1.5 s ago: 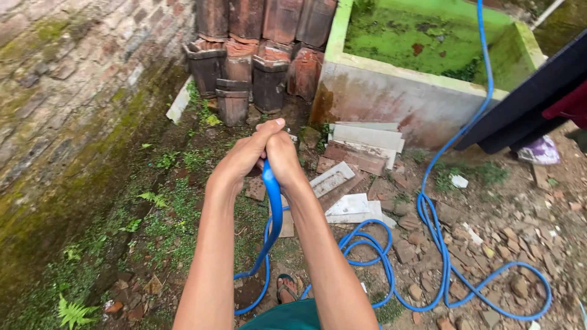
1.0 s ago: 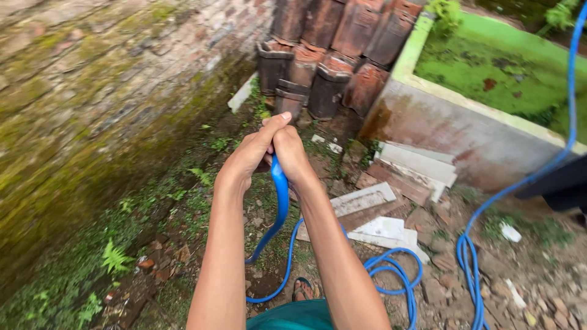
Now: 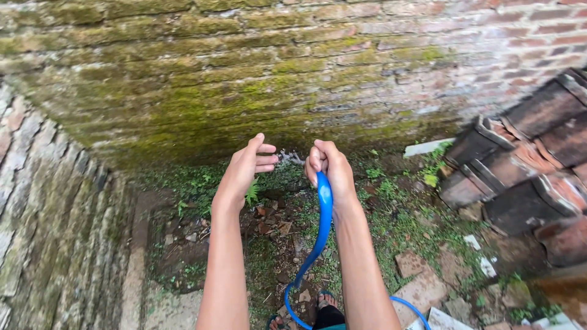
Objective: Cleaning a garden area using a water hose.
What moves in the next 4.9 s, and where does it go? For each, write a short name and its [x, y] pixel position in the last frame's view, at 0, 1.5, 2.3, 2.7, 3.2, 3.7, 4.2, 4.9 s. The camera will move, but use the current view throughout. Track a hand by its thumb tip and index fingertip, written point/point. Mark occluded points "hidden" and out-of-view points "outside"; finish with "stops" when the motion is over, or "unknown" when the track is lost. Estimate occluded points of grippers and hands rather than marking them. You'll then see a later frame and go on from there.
blue garden hose: [325, 225] [331, 204] [322, 205] [312, 209] [294, 213] [282, 218] [272, 212] [259, 211]
left hand: [260, 135]/[274, 149] [228, 145]/[242, 157] [232, 164]/[241, 172] [234, 157]/[257, 170] [218, 146]/[233, 153] [210, 143]/[225, 157] [192, 126]/[212, 148] [169, 118]/[190, 142]
right hand: [320, 139]/[320, 166] [291, 136]/[298, 155] [262, 145]/[276, 167] [246, 151]/[260, 173] [229, 148]/[242, 170] [216, 147]/[229, 170] [193, 133]/[212, 163] [169, 125]/[192, 155]

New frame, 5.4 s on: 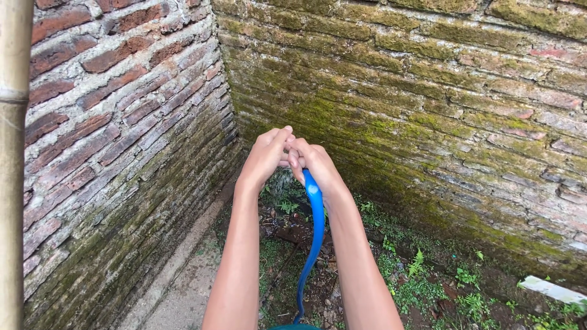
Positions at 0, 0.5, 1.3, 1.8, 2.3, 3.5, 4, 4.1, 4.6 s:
blue garden hose: [318, 234] [324, 239] [329, 238] [331, 249] [329, 254] [324, 260] [350, 272] [353, 269] [370, 268]
left hand: [288, 127]/[295, 143] [301, 140]/[310, 160] [278, 151]/[296, 165] [310, 163]/[314, 173] [326, 162]/[325, 178] [234, 114]/[305, 131] [246, 146]/[329, 160] [249, 142]/[330, 160] [283, 150]/[332, 183]
right hand: [293, 139]/[295, 165] [302, 147]/[304, 171] [304, 145]/[308, 171] [311, 154]/[314, 179] [326, 153]/[320, 176] [316, 163]/[320, 187] [345, 172]/[349, 199] [347, 174]/[352, 200] [357, 155]/[362, 184]

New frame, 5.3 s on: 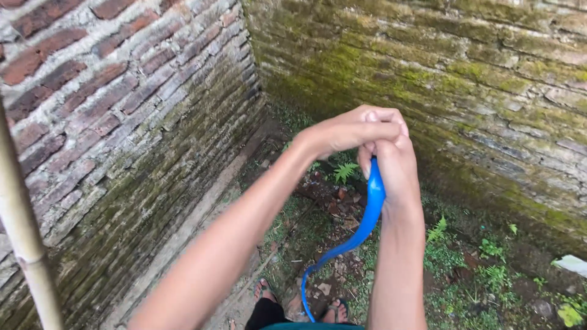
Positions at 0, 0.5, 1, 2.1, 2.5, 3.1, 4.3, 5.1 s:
blue garden hose: [366, 227] [373, 238] [381, 242] [372, 241] [381, 245] [382, 242] [329, 289] outside
left hand: [400, 126]/[403, 136] [406, 150]/[423, 165] [411, 154]/[423, 168] [390, 142]/[381, 152] [398, 152]/[391, 162] [401, 144]/[394, 156] [419, 179]/[396, 224] outside
right hand: [372, 119]/[370, 129] [383, 152]/[379, 163] [386, 152]/[382, 160] [370, 146]/[369, 157] [381, 156]/[381, 167] [383, 145]/[383, 157] [410, 198]/[381, 223] outside

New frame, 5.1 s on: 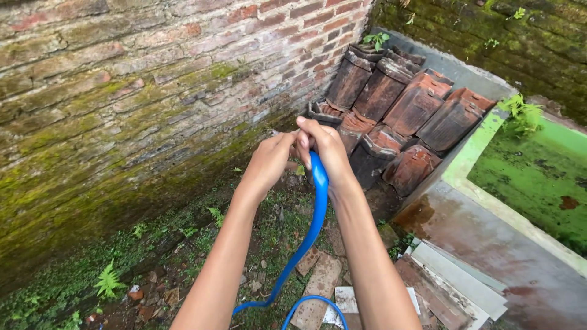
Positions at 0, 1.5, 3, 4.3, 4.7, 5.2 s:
blue garden hose: [315, 229] [367, 130] outside outside outside outside
left hand: [292, 129]/[301, 138] [396, 86]/[395, 102] outside outside outside outside
right hand: [303, 118]/[305, 146] [401, 60]/[394, 73] outside outside outside outside

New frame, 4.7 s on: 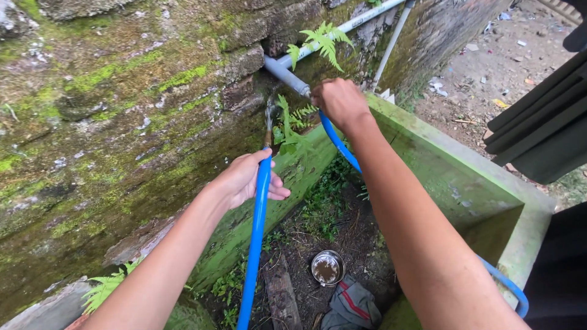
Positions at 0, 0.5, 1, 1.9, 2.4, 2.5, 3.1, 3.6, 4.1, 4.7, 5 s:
blue garden hose: [256, 240] [254, 233] [257, 226] [239, 243] outside outside outside [235, 328] outside outside outside
left hand: [266, 148]/[273, 165] [265, 151]/[272, 168] [264, 149]/[273, 165] [217, 140]/[253, 165] [150, 226]/[198, 237] [145, 246]/[187, 256] [79, 309]/[119, 298] [53, 290]/[106, 281] [51, 256]/[101, 260] [52, 258]/[99, 255] [51, 264]/[96, 258]
right hand: [319, 97]/[319, 101] [314, 100]/[309, 101] [313, 96]/[308, 98] [209, 132]/[220, 142] [138, 228]/[139, 216] [134, 238]/[132, 232] [140, 237]/[157, 240] [164, 246]/[174, 256] [160, 246]/[171, 255] [162, 237]/[179, 241] [157, 234]/[176, 216]

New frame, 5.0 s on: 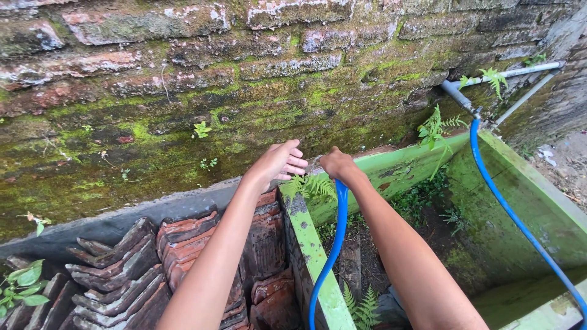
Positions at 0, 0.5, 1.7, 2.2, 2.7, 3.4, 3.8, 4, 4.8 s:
blue garden hose: [338, 244] [337, 242] [314, 329] [223, 306] outside outside outside outside outside
left hand: [295, 141]/[300, 154] [290, 144]/[295, 157] [295, 284]/[307, 287] outside/[138, 306] outside outside outside outside outside
right hand: [326, 158]/[333, 154] [324, 161]/[332, 158] [248, 215]/[245, 203] [96, 216]/[98, 221] outside outside outside outside outside

